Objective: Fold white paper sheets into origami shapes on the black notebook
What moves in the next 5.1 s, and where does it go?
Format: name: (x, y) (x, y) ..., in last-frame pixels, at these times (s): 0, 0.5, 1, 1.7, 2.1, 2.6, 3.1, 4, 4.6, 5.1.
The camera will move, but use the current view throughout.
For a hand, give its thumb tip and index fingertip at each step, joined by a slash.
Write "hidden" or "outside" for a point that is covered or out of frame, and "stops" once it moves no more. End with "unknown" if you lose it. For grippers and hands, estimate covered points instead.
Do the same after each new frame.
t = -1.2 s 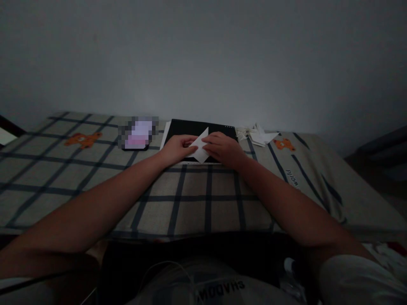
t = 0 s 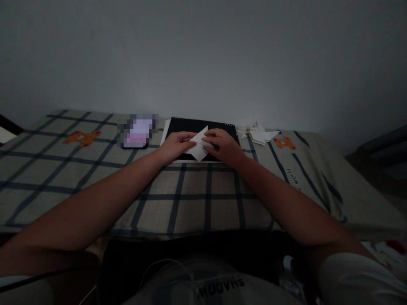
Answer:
folded white paper: (200, 145) (202, 148) (204, 149) (205, 150) (205, 151) (205, 149) (204, 154) stops
left hand: (199, 145)/(202, 137) (202, 143)/(205, 142) (202, 145)/(206, 140) (203, 148)/(207, 143) (202, 149)/(206, 144) (202, 148)/(205, 146) (202, 149)/(202, 150) (202, 146)/(201, 147) (203, 146)/(202, 147) (201, 146)/(197, 147)
right hand: (205, 146)/(201, 143) (206, 144)/(202, 145) (206, 140)/(207, 142) (207, 140)/(209, 139) (206, 141)/(208, 140) (207, 141)/(205, 140) (205, 143)/(203, 145) (205, 142)/(208, 143) (206, 140)/(210, 142) (204, 143)/(205, 144)

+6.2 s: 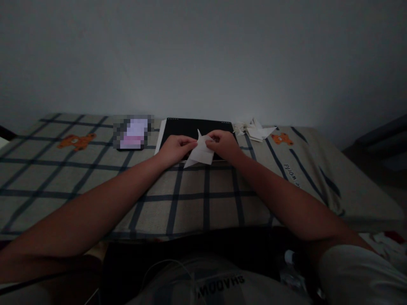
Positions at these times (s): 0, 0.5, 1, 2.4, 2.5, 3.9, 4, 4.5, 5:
folded white paper: (202, 151) (201, 150) (205, 148) (199, 134) (199, 133) (196, 132) stops
left hand: (198, 144)/(200, 145) (198, 146)/(199, 146) (197, 146)/(202, 143) (196, 142)/(196, 132) (194, 141)/(195, 131) (193, 141)/(193, 128) (193, 140)/(193, 128) (193, 139)/(192, 129) (191, 137)/(192, 129)
right hand: (207, 143)/(204, 142) (204, 141)/(205, 144) (206, 138)/(207, 143) (203, 139)/(205, 141) (201, 140)/(204, 137) (199, 145)/(198, 146) stops

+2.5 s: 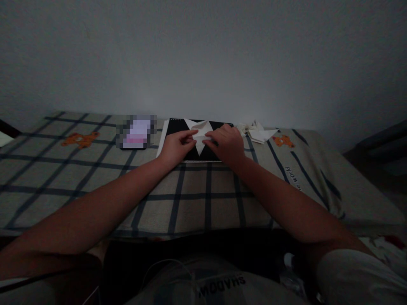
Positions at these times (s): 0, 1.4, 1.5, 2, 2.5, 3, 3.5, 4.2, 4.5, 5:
right hand: (204, 141)/(206, 137) (202, 145)/(200, 146) (202, 145)/(201, 146) (201, 146)/(200, 148) (201, 146)/(198, 147) (204, 145)/(200, 147) (203, 148)/(196, 148) (199, 152)/(193, 149) (200, 144)/(210, 136) (200, 138)/(203, 144)

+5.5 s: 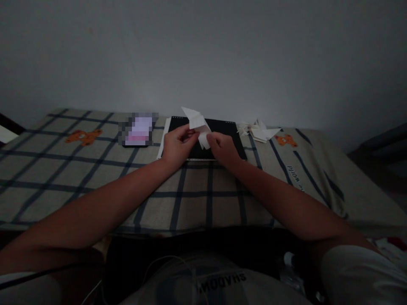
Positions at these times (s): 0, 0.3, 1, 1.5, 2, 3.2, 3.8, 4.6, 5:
folded white paper: (200, 126) (200, 127) (205, 138) (204, 142) (202, 141) (201, 146) (202, 154) (202, 145) (202, 139)
left hand: (198, 135)/(200, 129) (197, 137)/(200, 135) (202, 142)/(203, 132) (203, 142)/(203, 139) (201, 140)/(197, 127) (205, 140)/(203, 143) (206, 148)/(202, 151) (204, 140)/(204, 142) (203, 138)/(200, 142)
right hand: (205, 134)/(211, 146) (205, 139)/(209, 147) (212, 127)/(208, 123) (207, 133)/(208, 134) (207, 135)/(205, 130) (204, 137)/(207, 140) (207, 134)/(208, 138) (205, 137)/(208, 143) (203, 138)/(206, 144)

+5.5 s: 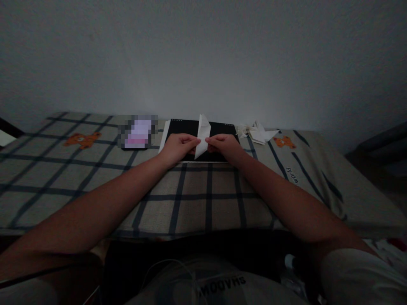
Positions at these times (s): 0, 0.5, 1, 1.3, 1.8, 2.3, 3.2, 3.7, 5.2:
folded white paper: (203, 136) (203, 133) (202, 132) (201, 129) (201, 128) (198, 125) (204, 138) (204, 139) (200, 142)
right hand: (204, 139)/(207, 145) (202, 141)/(206, 147) (201, 141)/(207, 150) (200, 145)/(204, 151) (199, 143)/(206, 151) (198, 148)/(202, 154) (206, 137)/(205, 141) (203, 140)/(201, 142) (208, 139)/(212, 146)

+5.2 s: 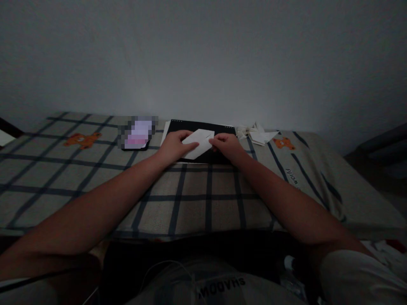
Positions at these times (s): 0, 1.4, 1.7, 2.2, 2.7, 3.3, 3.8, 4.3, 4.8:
left hand: (198, 145)/(197, 138) (200, 155)/(197, 147) (199, 156)/(201, 148) (200, 157)/(203, 146) (200, 156)/(203, 149) (199, 155)/(202, 149) (199, 156)/(202, 149) (199, 154)/(201, 149) (196, 151)/(199, 149)
right hand: (208, 140)/(212, 147) (210, 151)/(206, 151) (208, 150)/(208, 152) (211, 146)/(215, 148) (211, 150)/(208, 153) (215, 154)/(211, 155) (217, 153)/(216, 157) (212, 155)/(206, 157) (211, 153)/(205, 152)

